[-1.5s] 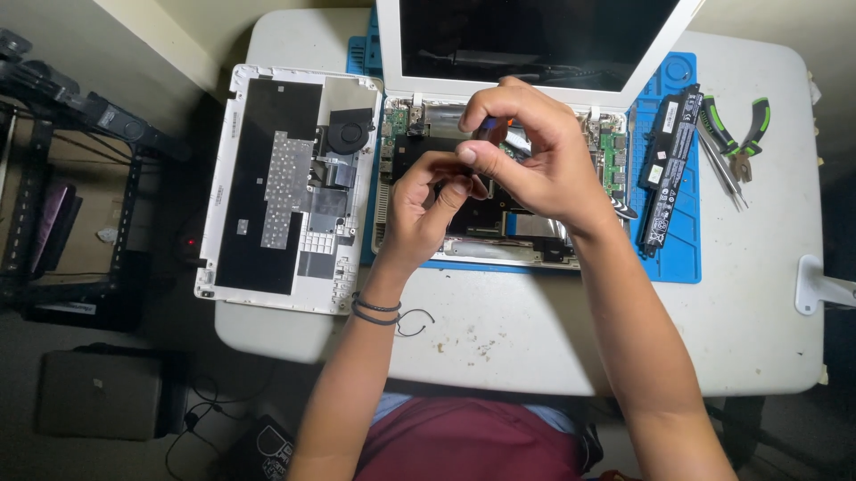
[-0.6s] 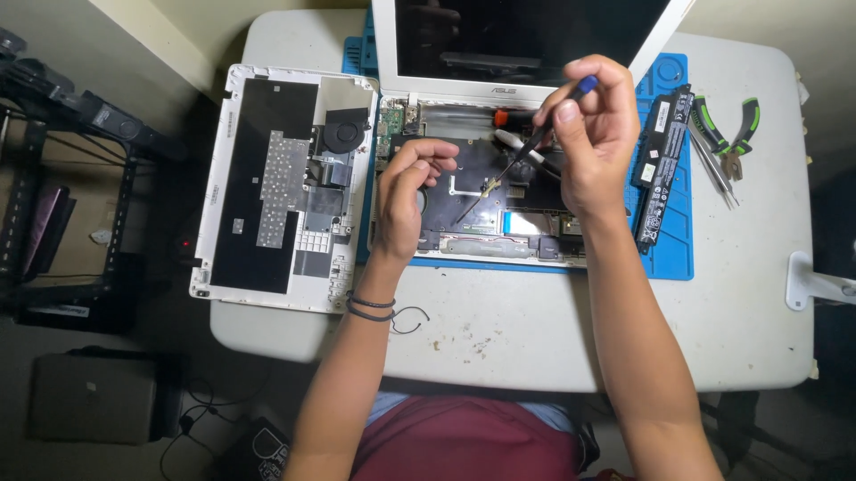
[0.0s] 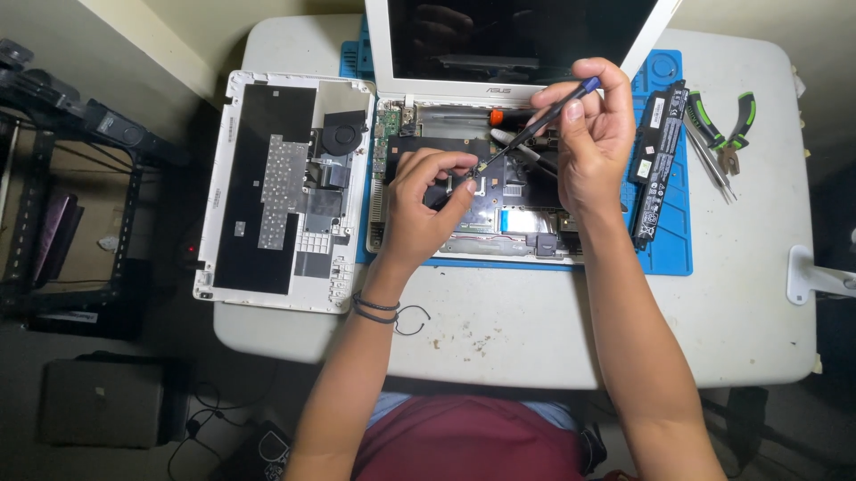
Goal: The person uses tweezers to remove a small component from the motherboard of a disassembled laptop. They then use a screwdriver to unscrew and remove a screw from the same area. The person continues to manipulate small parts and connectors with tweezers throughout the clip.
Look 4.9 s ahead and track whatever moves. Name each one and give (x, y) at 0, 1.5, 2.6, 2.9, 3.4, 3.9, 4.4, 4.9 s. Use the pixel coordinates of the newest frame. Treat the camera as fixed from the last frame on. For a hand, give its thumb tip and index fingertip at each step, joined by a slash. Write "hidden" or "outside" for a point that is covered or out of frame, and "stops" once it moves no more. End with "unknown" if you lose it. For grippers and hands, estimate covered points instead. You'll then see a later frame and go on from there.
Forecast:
black precision screwdriver with blue cap: (530, 131) (530, 133) (529, 134) (522, 137) (521, 139) (563, 130) (575, 127) (574, 129)
left hand: (469, 182)/(474, 164) (467, 181)/(464, 182) (463, 175)/(459, 181) stops
right hand: (569, 102)/(578, 72) (567, 108)/(579, 77) (565, 107)/(579, 81) (558, 108)/(573, 86) (557, 110)/(570, 87) (625, 91)/(642, 73) (636, 91)/(656, 71) (637, 92)/(657, 71)

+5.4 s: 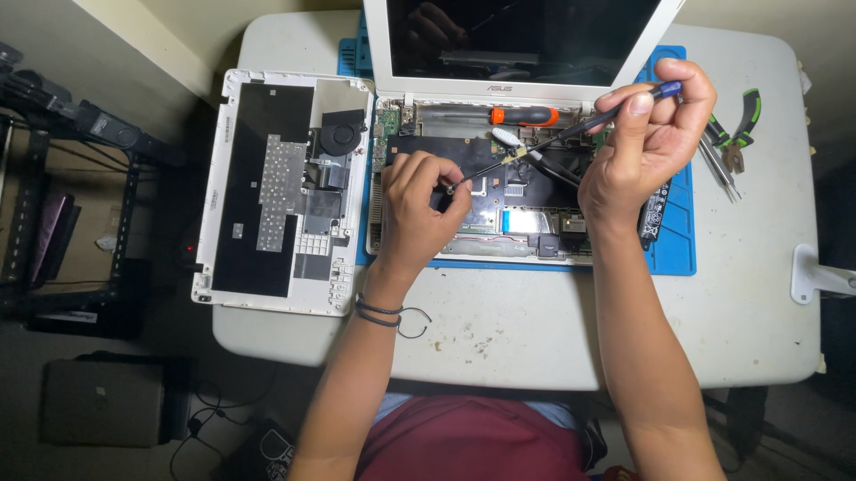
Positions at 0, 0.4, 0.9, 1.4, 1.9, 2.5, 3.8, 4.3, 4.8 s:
black precision screwdriver with blue cap: (579, 128) (575, 129) (529, 136) (568, 115) (552, 117) (428, 139) (380, 145) (379, 126) (393, 124)
left hand: (462, 181)/(455, 187) (441, 201)/(442, 177) (392, 185)/(405, 164) (468, 213)/(492, 203) (478, 212)/(495, 184) (489, 211)/(493, 175) (491, 205)/(494, 160) (494, 203)/(486, 151) (492, 204)/(491, 149)
right hand: (641, 95)/(662, 75) (636, 99)/(659, 78) (578, 118)/(595, 94) (629, 100)/(651, 80) (608, 103)/(632, 80) (455, 121)/(457, 94) (388, 128)/(376, 111) (386, 112)/(369, 84) (405, 93)/(400, 77)

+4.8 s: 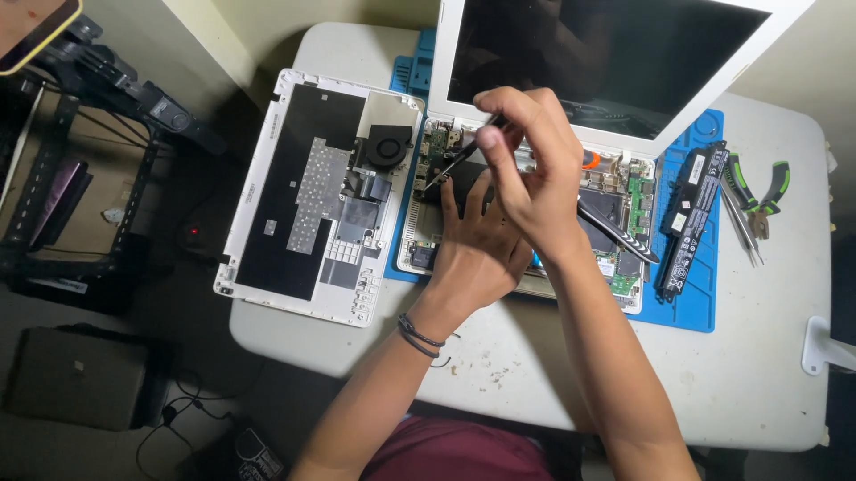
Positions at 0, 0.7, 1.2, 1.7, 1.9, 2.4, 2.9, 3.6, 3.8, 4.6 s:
black precision screwdriver with blue cap: (465, 152) (472, 151) (476, 147) (469, 154) (446, 160) (452, 147) (457, 144) (436, 158) (428, 168) (447, 147)
left hand: (529, 237)/(536, 184) (525, 237)/(533, 198) (525, 238)/(531, 201) (522, 241)/(535, 194) (530, 235)/(524, 188) (527, 235)/(529, 176) (514, 227)/(514, 172) (506, 227)/(506, 177) (504, 229)/(506, 179) (518, 237)/(526, 180)
right hand: (485, 125)/(481, 109) (486, 123)/(496, 112) (505, 116)/(503, 92) (495, 132)/(485, 114) (488, 205)/(434, 140) (439, 132)/(441, 115) (442, 136)/(435, 99) (434, 152)/(416, 121) (413, 164)/(409, 143) (434, 134)/(433, 119)

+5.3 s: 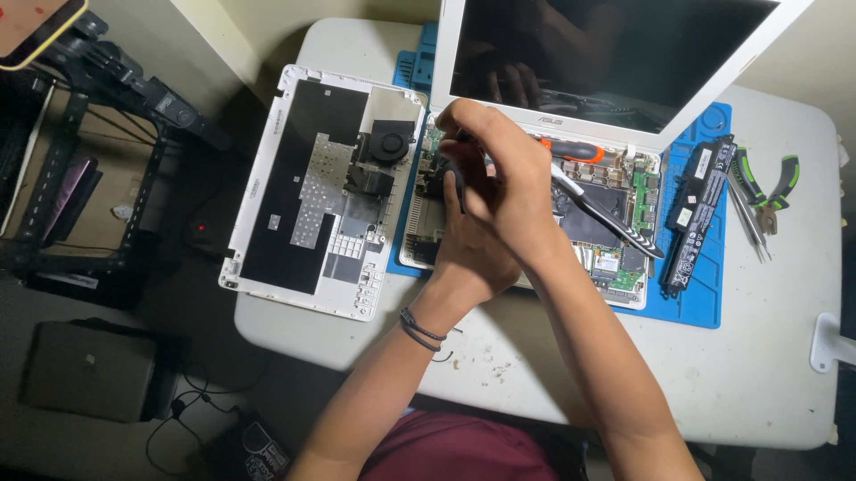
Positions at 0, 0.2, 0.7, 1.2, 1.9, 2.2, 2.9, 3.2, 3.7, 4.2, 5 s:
black precision screwdriver with blue cap: (449, 144) (454, 147) (483, 142) (574, 131) (572, 144) (572, 146) (569, 145) (569, 146) (567, 147) (599, 136) (628, 125)
left hand: (527, 232)/(521, 169) (532, 217)/(506, 156) (525, 232)/(534, 188) (519, 211)/(501, 226) (509, 198)/(507, 188) (514, 200)/(509, 190) (511, 199)/(512, 190) (512, 196)/(515, 190) (509, 198)/(510, 200) (498, 191)/(502, 186) (499, 192)/(498, 188)
right hand: (473, 173)/(446, 127) (455, 156)/(453, 126) (505, 119)/(508, 93) (613, 92)/(616, 69) (613, 120)/(597, 91) (618, 123)/(599, 92) (599, 96)/(595, 71) (600, 99)/(596, 73) (600, 100)/(590, 81) (658, 77)/(656, 62) (705, 70)/(704, 55)

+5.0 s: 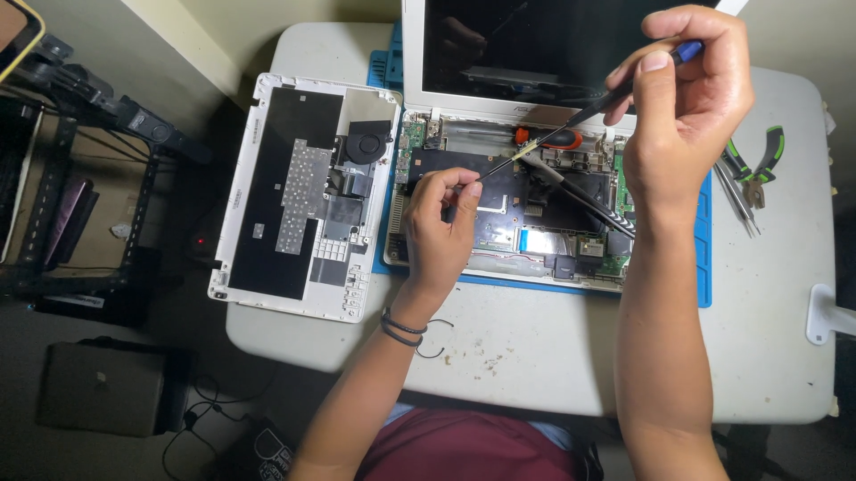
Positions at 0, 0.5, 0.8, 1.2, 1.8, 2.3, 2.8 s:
black precision screwdriver with blue cap: (590, 110) (585, 110) (588, 107) (587, 109) (525, 105) (502, 113) (489, 117)
left hand: (473, 186)/(473, 182) (477, 188)/(473, 176) (476, 187)/(473, 174) (475, 186)/(473, 183) (480, 205)/(460, 176) stops
right hand: (659, 48)/(657, 33) (639, 48)/(651, 29) (652, 44)/(659, 31) (649, 45)/(654, 32) (570, 71)/(572, 53) (534, 85)/(534, 72) (541, 126)/(492, 86)

